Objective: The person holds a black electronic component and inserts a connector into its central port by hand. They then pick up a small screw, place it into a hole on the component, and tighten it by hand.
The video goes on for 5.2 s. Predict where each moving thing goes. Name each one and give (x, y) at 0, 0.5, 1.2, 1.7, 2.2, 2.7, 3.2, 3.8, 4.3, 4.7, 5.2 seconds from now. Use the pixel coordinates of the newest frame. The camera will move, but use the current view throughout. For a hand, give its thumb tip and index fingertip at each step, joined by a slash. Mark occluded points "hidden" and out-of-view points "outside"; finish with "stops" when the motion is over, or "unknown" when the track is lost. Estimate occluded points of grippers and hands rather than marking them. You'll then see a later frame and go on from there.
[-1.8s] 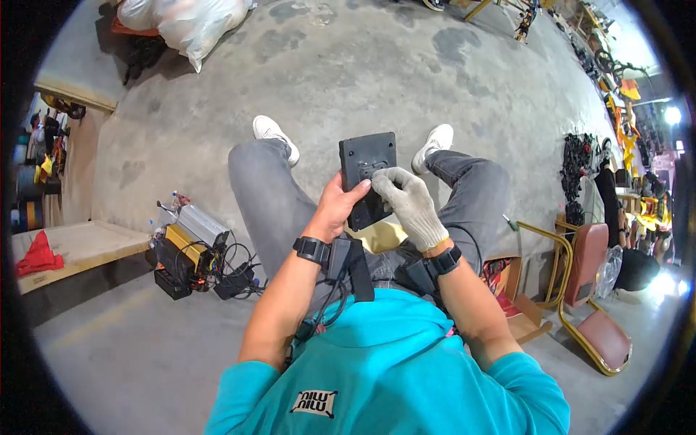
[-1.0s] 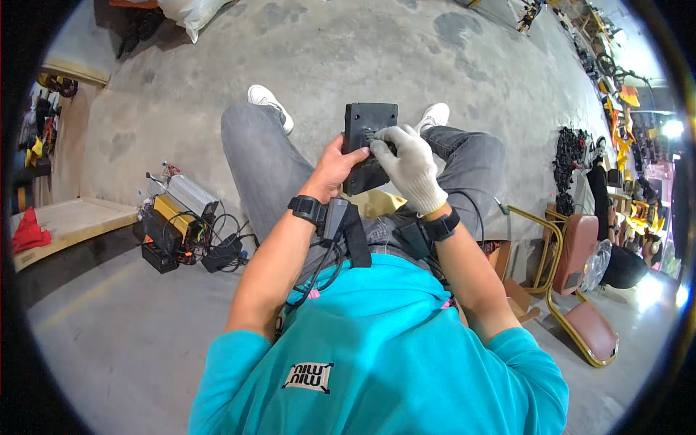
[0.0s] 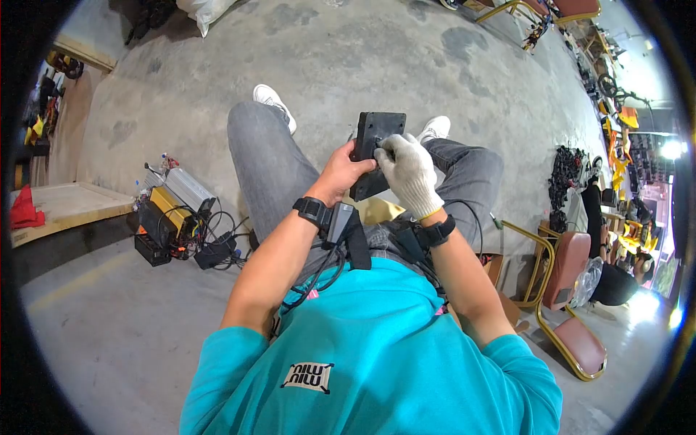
right hand: (381, 151)/(387, 148) (381, 152)/(388, 150) (382, 152)/(387, 148) (381, 155)/(387, 152) (383, 156)/(388, 153) (386, 154)/(392, 154) (387, 156)/(391, 154) (389, 154)/(392, 154) (406, 159)/(409, 146) (400, 161)/(398, 153) (394, 164)/(399, 157)

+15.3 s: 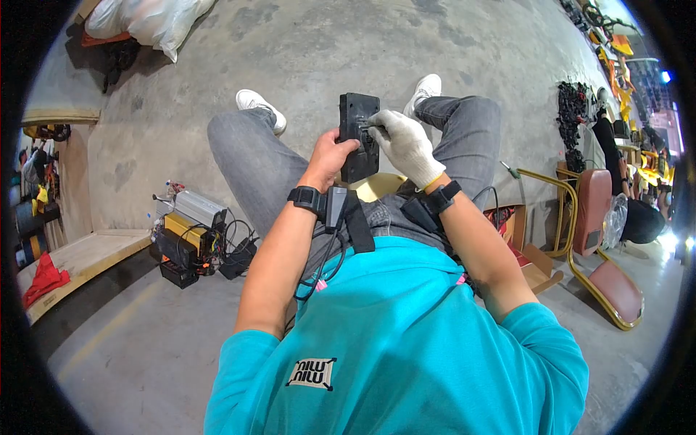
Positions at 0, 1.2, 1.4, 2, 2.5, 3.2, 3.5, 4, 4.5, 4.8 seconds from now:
black rectangular electronic component with central port: (360, 136) (359, 136) (359, 136) (359, 136) (359, 136) (358, 138) (357, 138) (358, 139) (345, 134) (330, 112)
left hand: (358, 141)/(361, 136) (358, 142)/(359, 136) (359, 143)/(359, 137) (359, 144)/(359, 132) (359, 146)/(356, 128) (359, 148)/(355, 128) (359, 147)/(355, 129) (359, 150)/(353, 129) (345, 141)/(340, 125) (327, 120)/(320, 107)
right hand: (374, 132)/(375, 122) (375, 130)/(378, 124) (374, 132)/(380, 128) (375, 130)/(378, 123) (372, 132)/(378, 139) (376, 131)/(380, 144) (373, 134)/(376, 124) (374, 136)/(380, 135) (384, 133)/(383, 139) (384, 131)/(379, 131)

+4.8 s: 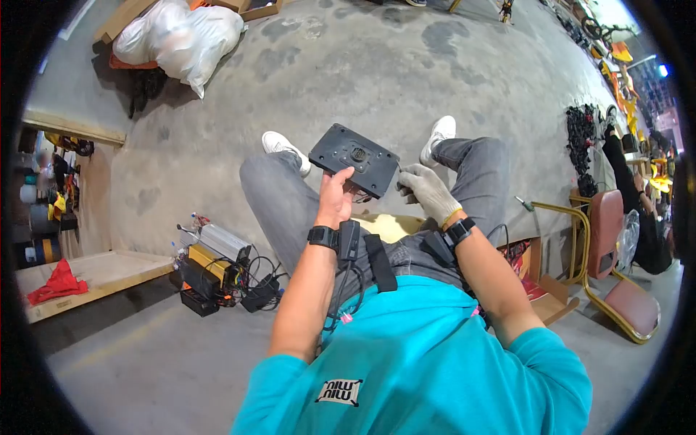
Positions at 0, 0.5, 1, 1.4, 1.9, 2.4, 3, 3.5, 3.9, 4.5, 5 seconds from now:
black rectangular electronic component with central port: (355, 159) (356, 150) (359, 150) (357, 147) (384, 140) (374, 162) (304, 134) (323, 148) (323, 146) (336, 138) (368, 158)
small metal screw: hidden hidden hidden hidden hidden hidden hidden hidden hidden (369, 120) (366, 147)
left hand: (352, 167)/(345, 154) (352, 169)/(343, 150) (354, 170)/(345, 151) (355, 169)/(347, 148) (335, 162)/(332, 159) (352, 171)/(358, 158) (294, 143)/(295, 137) (315, 150)/(315, 153) (317, 148)/(316, 154) (329, 147)/(327, 142) (361, 174)/(360, 150)
right hand: (404, 177)/(399, 176) (398, 181)/(400, 180) (399, 179)/(399, 176) (393, 172)/(392, 174) (417, 155)/(413, 155) (407, 136)/(400, 137) (388, 122)/(386, 128) (369, 153)/(373, 157) (368, 158)/(371, 162) (371, 113)/(374, 120) (373, 148)/(375, 143)

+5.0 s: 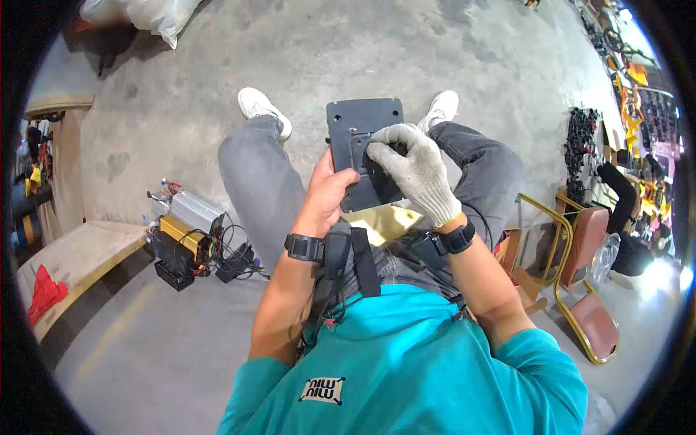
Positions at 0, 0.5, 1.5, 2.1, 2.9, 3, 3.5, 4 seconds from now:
black rectangular electronic component with central port: (367, 153) (382, 165) (382, 176) (384, 182) stops
small metal screw: (368, 146) (379, 156) (378, 170) (381, 177) (382, 181) stops
left hand: (357, 174)/(357, 141) (372, 190)/(375, 156) (376, 188)/(375, 163) (380, 187)/(379, 169) (382, 187)/(381, 173) (380, 185)/(380, 174) (383, 187)/(380, 174) (378, 180)/(377, 171)
right hand: (377, 150)/(380, 141) (388, 166)/(391, 157) (386, 180)/(391, 171) (389, 184)/(389, 175) (389, 188)/(391, 181) stops

